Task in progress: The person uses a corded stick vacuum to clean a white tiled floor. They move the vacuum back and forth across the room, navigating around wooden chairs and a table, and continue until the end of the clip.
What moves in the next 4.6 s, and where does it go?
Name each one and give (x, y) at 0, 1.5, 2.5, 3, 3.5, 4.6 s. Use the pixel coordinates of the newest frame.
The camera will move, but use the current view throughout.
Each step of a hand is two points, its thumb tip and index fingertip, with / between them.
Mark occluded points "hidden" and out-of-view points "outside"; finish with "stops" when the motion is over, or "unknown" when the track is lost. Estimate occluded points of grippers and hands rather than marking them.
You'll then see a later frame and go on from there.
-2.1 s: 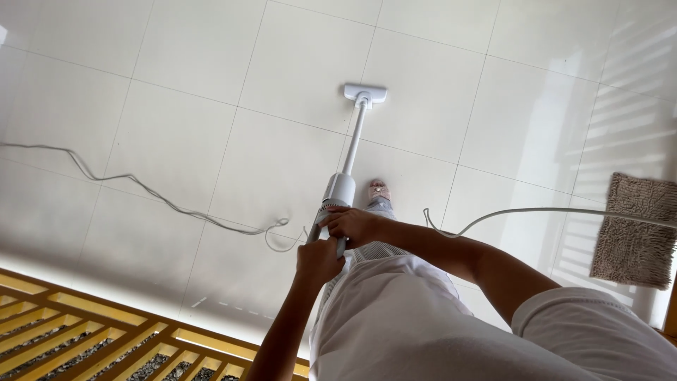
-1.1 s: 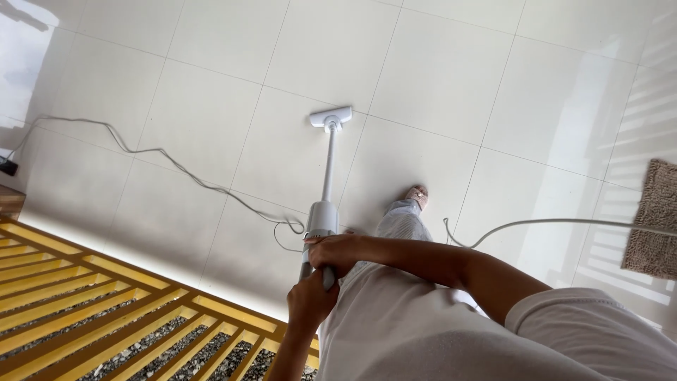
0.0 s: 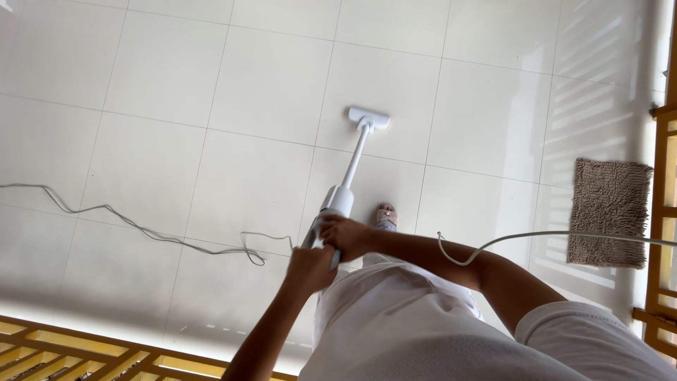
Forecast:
white corded stick vacuum: (338, 202) (420, 36) outside outside outside outside
left hand: (337, 268)/(326, 261) (412, 94)/(404, 93) (487, 20)/(477, 18) outside outside outside
right hand: (333, 261)/(328, 249) (415, 90)/(404, 78) (485, 19)/outside outside outside outside

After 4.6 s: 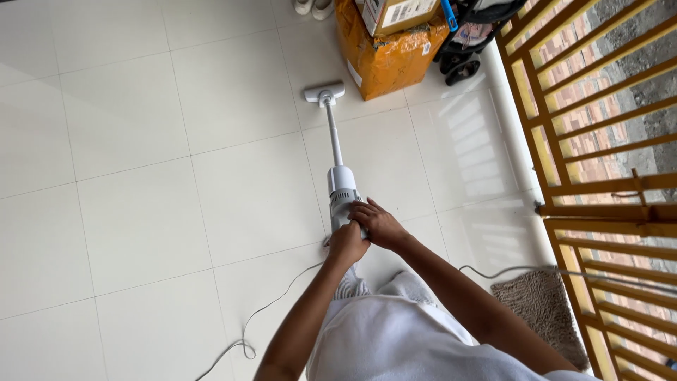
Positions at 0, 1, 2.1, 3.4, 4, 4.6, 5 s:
white corded stick vacuum: (341, 180) (441, 218) outside (531, 245) (503, 339) outside (434, 367)
left hand: (364, 240)/(358, 230) (461, 279)/(462, 279) outside (577, 306)/(555, 301) outside outside outside
right hand: (362, 228)/(348, 218) (459, 267)/(453, 255) outside (554, 291)/(545, 281) outside outside outside

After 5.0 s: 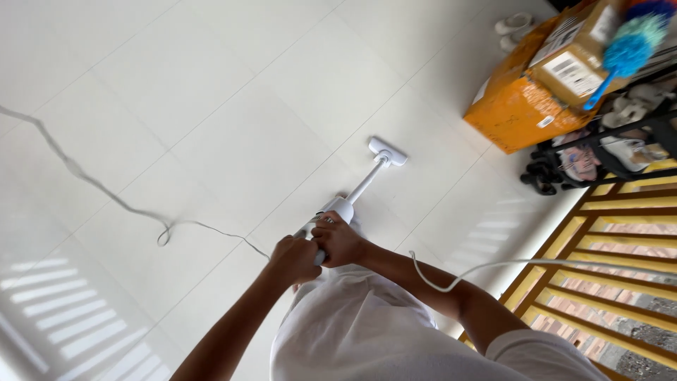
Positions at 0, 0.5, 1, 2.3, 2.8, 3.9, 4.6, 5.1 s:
white corded stick vacuum: (338, 210) (363, 141) (292, 139) (127, 76) (234, 18) outside outside outside
left hand: (317, 268)/(310, 263) (348, 189)/(344, 183) (268, 189)/(272, 194) (57, 119)/(66, 125) (212, 58)/(209, 60) outside outside outside
right hand: (316, 254)/(322, 249) (348, 188)/(348, 179) (270, 189)/(273, 182) (80, 123)/(89, 115) (219, 64)/(222, 56) outside outside outside

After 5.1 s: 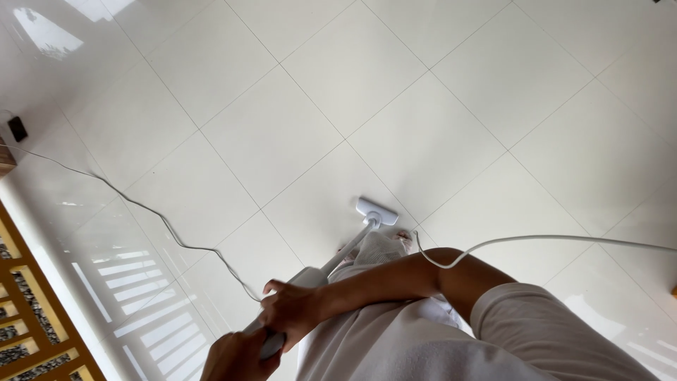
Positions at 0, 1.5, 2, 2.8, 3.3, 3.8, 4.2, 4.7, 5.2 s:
white corded stick vacuum: (309, 280) (338, 86) (356, 46) (240, 21) outside outside outside outside outside
left hand: (272, 354)/(268, 340) (306, 145)/(309, 139) (334, 95)/(332, 93) (202, 46)/(204, 56) (284, 12)/(285, 16) outside outside outside outside
right hand: (277, 348)/(280, 327) (313, 123)/(318, 117) (340, 87)/(339, 81) (225, 72)/(212, 61) (288, 8)/(287, 3) outside outside outside outside

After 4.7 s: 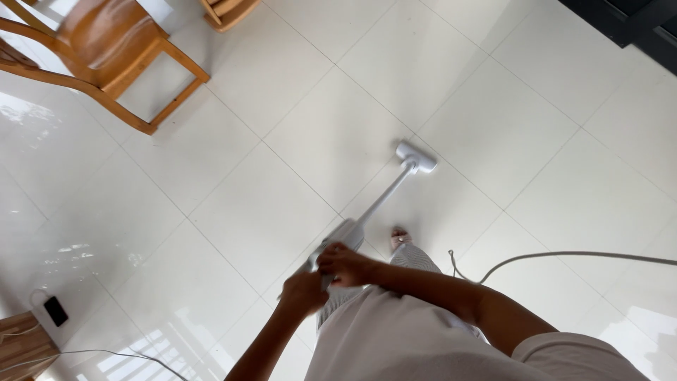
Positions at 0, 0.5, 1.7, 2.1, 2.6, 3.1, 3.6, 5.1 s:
white corded stick vacuum: (346, 234) (290, 256) (317, 219) (378, 169) (393, 142) (396, 139) (418, 137) (386, 137)
left hand: (326, 294)/(319, 287) (262, 317)/(259, 318) (301, 284)/(297, 274) (365, 226)/(364, 224) (372, 202)/(371, 191) (360, 196)/(365, 188) (380, 185)/(382, 185) (333, 192)/(336, 183)
right hand: (330, 285)/(324, 274) (277, 306)/(267, 298) (305, 260)/(311, 259) (361, 215)/(361, 197) (373, 194)/(362, 163) (372, 183)/(379, 184) (387, 193)/(389, 182) (349, 189)/(351, 184)

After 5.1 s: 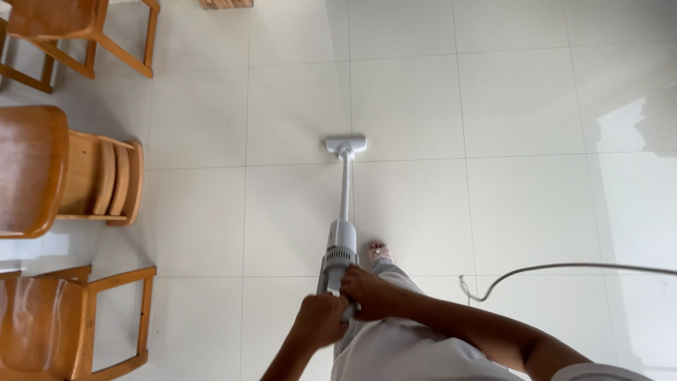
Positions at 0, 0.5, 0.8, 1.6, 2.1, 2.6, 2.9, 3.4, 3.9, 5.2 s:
white corded stick vacuum: (342, 236) (343, 158) (340, 159) (347, 105) (356, 129) (398, 123) (423, 157) (457, 157) (464, 279) outside
left hand: (344, 321)/(339, 310) (350, 221)/(347, 216) (340, 229)/(337, 222) (348, 161)/(345, 159) (343, 201)/(340, 193) (387, 188)/(387, 184) (412, 233)/(412, 228) (463, 223)/(457, 216) (475, 373)/(467, 362) outside
right hand: (354, 310)/(352, 305) (358, 220)/(351, 210) (356, 229)/(346, 219) (358, 162)/(347, 153) (358, 185)/(352, 179) (406, 176)/(397, 171) (433, 219)/(427, 217) (466, 215)/(457, 207) (475, 351)/(460, 338) outside

